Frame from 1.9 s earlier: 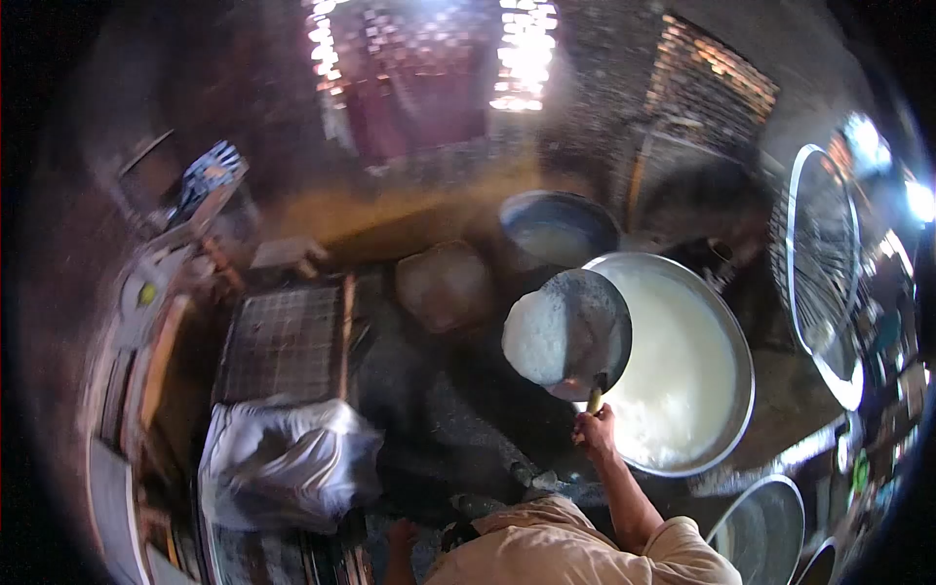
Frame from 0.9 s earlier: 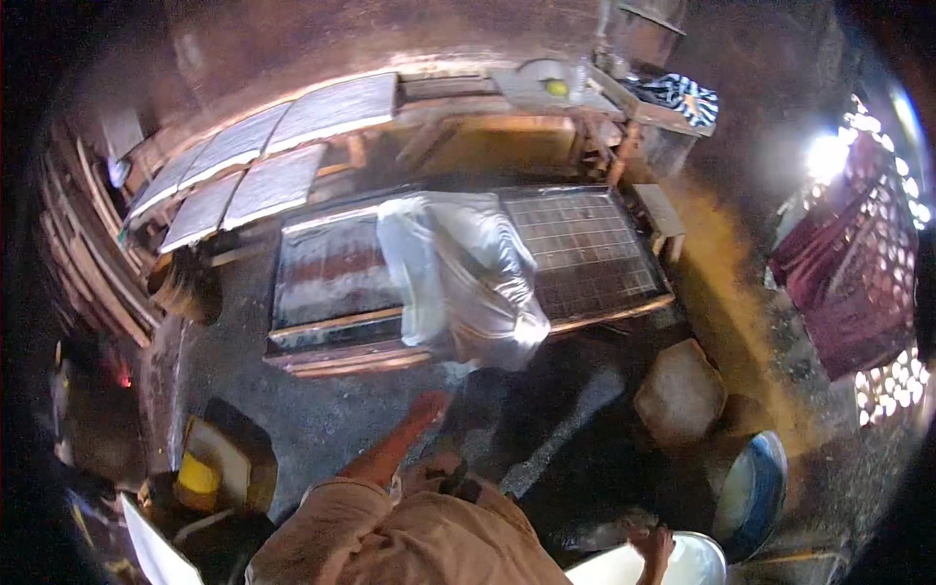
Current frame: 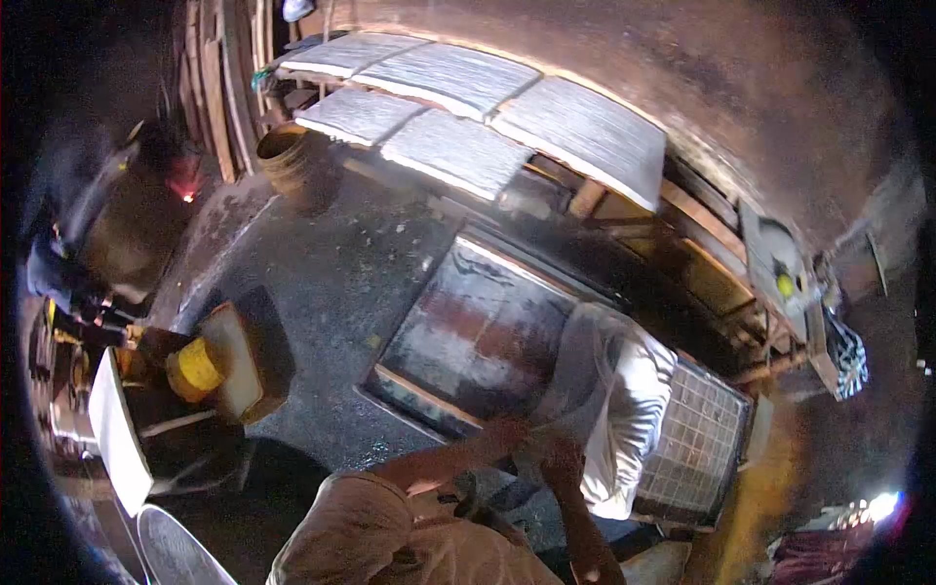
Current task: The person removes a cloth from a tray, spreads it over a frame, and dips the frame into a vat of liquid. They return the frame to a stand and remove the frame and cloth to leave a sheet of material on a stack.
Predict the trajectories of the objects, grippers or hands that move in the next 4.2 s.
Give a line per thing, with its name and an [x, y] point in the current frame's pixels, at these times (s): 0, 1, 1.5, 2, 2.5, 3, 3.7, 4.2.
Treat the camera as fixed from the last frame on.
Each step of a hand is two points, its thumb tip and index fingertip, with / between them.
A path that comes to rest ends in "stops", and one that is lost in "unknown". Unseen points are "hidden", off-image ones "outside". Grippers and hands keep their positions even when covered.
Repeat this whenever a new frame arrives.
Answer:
white cloth: [607, 407] [605, 417] [643, 453] [757, 479] [797, 446] [689, 458] [682, 444] [682, 444]
worn pressing board with battens: [471, 333] [471, 333] [471, 333] [471, 333] [471, 333] [471, 333] [493, 361] [563, 379]
left hand: [531, 436]/[534, 434] [513, 467]/[515, 459] [651, 570]/[652, 562] [686, 581]/[693, 570] [560, 509]/[563, 497] [368, 373]/[367, 365] [357, 369]/[353, 362] [392, 391]/[388, 395]
right hand: [546, 456]/[557, 439] [538, 478]/[540, 470] [625, 516]/[642, 509] [828, 480]/[839, 476] [818, 449]/[828, 446] [710, 471]/[715, 464] [553, 464]/[546, 457] [642, 483]/[644, 471]

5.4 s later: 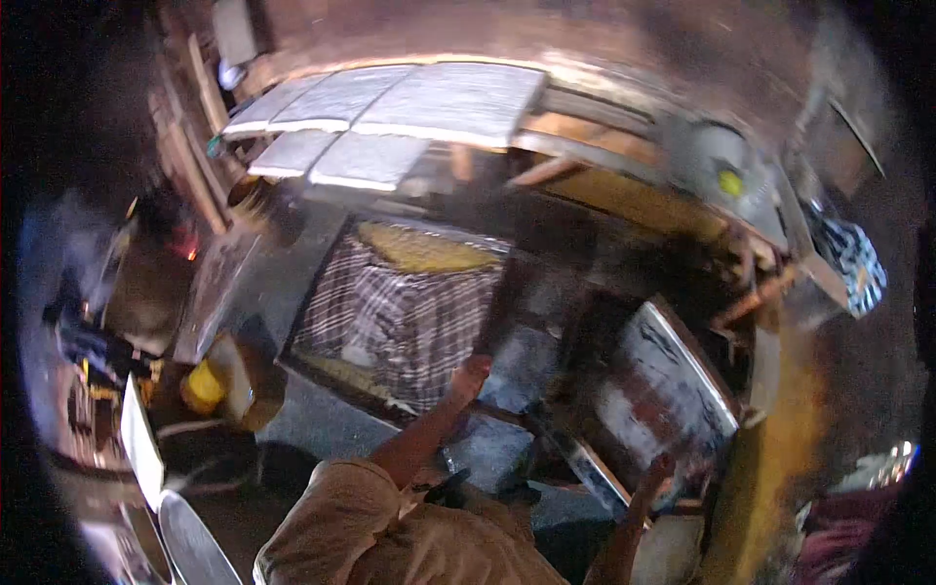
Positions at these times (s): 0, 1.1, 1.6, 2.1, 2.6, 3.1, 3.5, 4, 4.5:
dark plaid cloth: [398, 319] [344, 316] [357, 323] [392, 314] [388, 324] [390, 320] [380, 318] [351, 300] [367, 307]
left hand: [488, 369]/[486, 358] [294, 333]/[294, 331] [311, 331]/[307, 319] [317, 325]/[307, 308] [303, 322]/[299, 320] [304, 330]/[313, 340] [301, 313]/[307, 312] [273, 285]/[278, 280] [305, 333]/[299, 323]
right hand: [655, 458]/[661, 450] [324, 251]/[333, 241] [396, 345]/[394, 321] [531, 361]/[535, 363] [482, 420]/[491, 410] [498, 365]/[491, 363] [486, 350]/[496, 349] [469, 355]/[483, 350] [404, 377]/[424, 366]

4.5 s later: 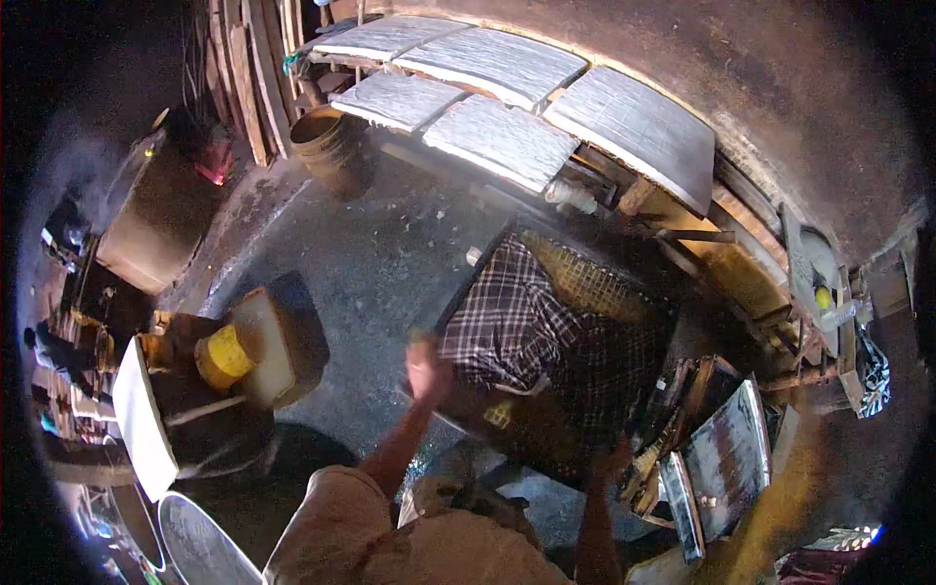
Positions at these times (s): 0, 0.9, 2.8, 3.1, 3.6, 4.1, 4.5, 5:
square wooden frame with woven bottom: [556, 348] [559, 330] [580, 359] [641, 398] [757, 447] outside outside outside
dark plaid cloth: [548, 344] [548, 331] [575, 353] [641, 391] [771, 442] outside outside outside
left hand: [447, 358]/[437, 342] [403, 350]/[405, 348] [459, 295]/[461, 283] [526, 295]/[524, 287] [706, 250]/[704, 244] [704, 561]/[706, 557] outside outside
right hand: [597, 434]/[619, 424] [592, 456]/[596, 451] [638, 420]/[638, 427] [696, 467]/[699, 461] [747, 569]/[744, 562] outside outside outside

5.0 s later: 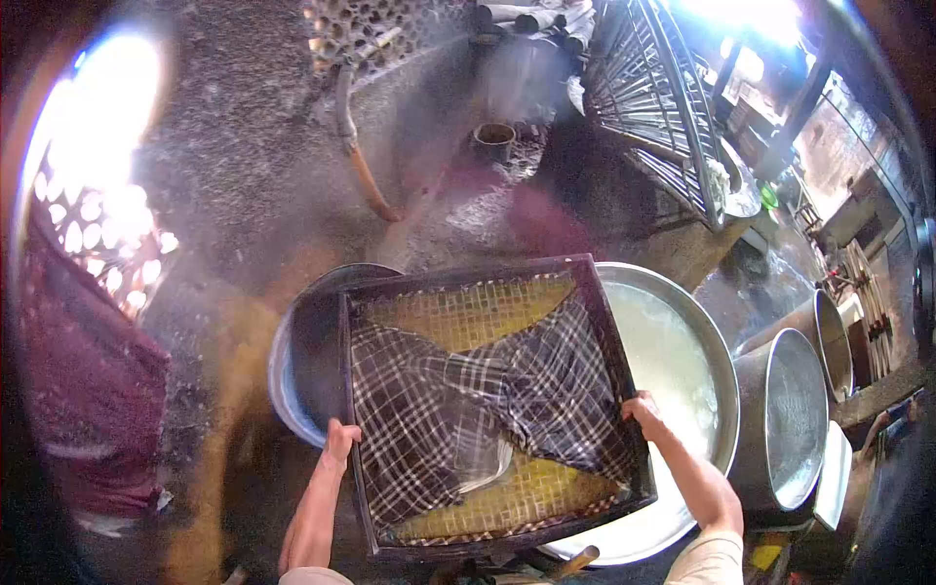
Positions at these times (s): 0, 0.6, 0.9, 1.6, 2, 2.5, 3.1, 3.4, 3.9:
metal scoop with wooden handle: [573, 565] [573, 565] [573, 565] [573, 565] [573, 565] [573, 565] [573, 565] [574, 584] outside
square wooden frame with woven bottom: [490, 402] [481, 409] [486, 419] [493, 421] [491, 407] [495, 398] [500, 412] stops
dark plaid cloth: [486, 395] [475, 401] [477, 404] [483, 400] [490, 387] [496, 377] [494, 394] stops
left hand: [356, 431]/[346, 426] [347, 428]/[344, 428] [370, 545]/[369, 541] [463, 530]/[464, 529] [448, 503]/[449, 499] [452, 498]/[454, 496] [451, 533]/[434, 521] outside outside
right hand: [625, 405]/[625, 406] [622, 416]/[616, 402] [626, 478]/[621, 437] [631, 501]/[633, 470] [615, 505]/[620, 477] [622, 501]/[626, 478] [617, 560]/[617, 543] outside/[595, 579] outside

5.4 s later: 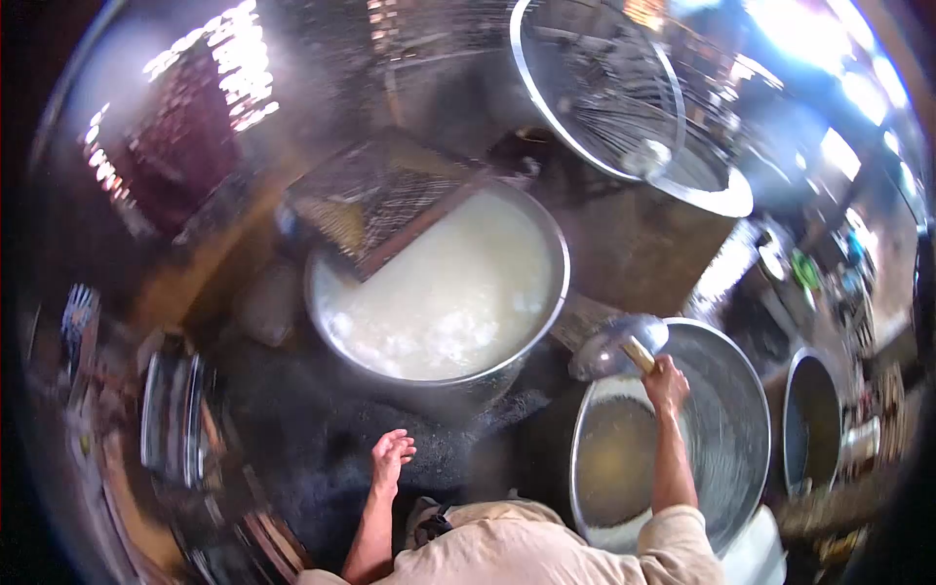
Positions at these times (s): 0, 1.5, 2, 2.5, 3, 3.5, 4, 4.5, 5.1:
square wooden frame with woven bottom: [388, 202] [388, 202] [390, 207] [391, 212] [377, 212] [364, 215] [361, 213] [363, 222] [353, 261]
dark plaid cloth: [395, 202] [395, 202] [395, 202] [396, 206] [383, 208] [367, 213] [364, 212] [366, 222] [354, 259]
left hand: [401, 436]/[403, 429] [237, 438]/[238, 435] [238, 260]/[242, 258] [298, 194]/[297, 194] [286, 225]/[292, 220] [272, 239]/[274, 239] [271, 253]/[275, 248] [304, 207]/[305, 214] [284, 268]/[281, 279]
right hand: [654, 367]/[660, 359] [390, 277]/[416, 269] [416, 237]/[445, 238] [393, 253]/[421, 243] [412, 258]/[422, 251] [420, 256]/[431, 245] [425, 243]/[432, 234] [435, 207]/[438, 211] [457, 214]/[457, 222]

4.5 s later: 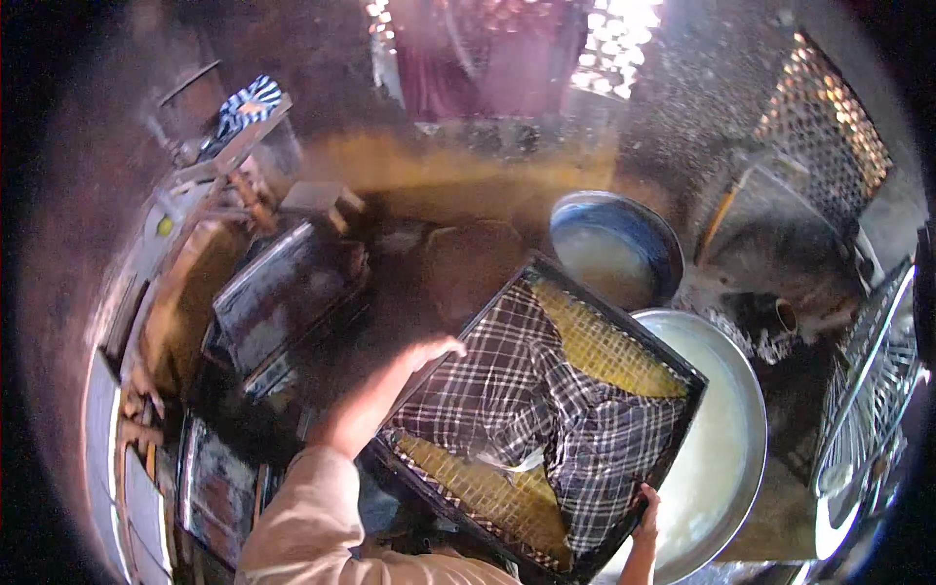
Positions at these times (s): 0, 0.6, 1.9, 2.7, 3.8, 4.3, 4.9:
square wooden frame with woven bottom: [541, 417] [504, 458] [283, 485] [276, 494] stops
dark plaid cloth: [544, 412] [485, 464] [251, 500] [239, 510] [249, 511] [233, 518] [241, 522]
left hand: [461, 352]/[458, 356] [399, 449]/[390, 455] [242, 552]/[231, 551] outside/[269, 584] outside [267, 548]/[253, 548] [273, 551]/[267, 554]
right hand: [645, 482]/[643, 491] [657, 482]/[650, 478] [288, 417]/[292, 416] [292, 467]/[305, 453] [315, 468]/[320, 465] [237, 499]/[223, 486] [243, 520]/[228, 506]

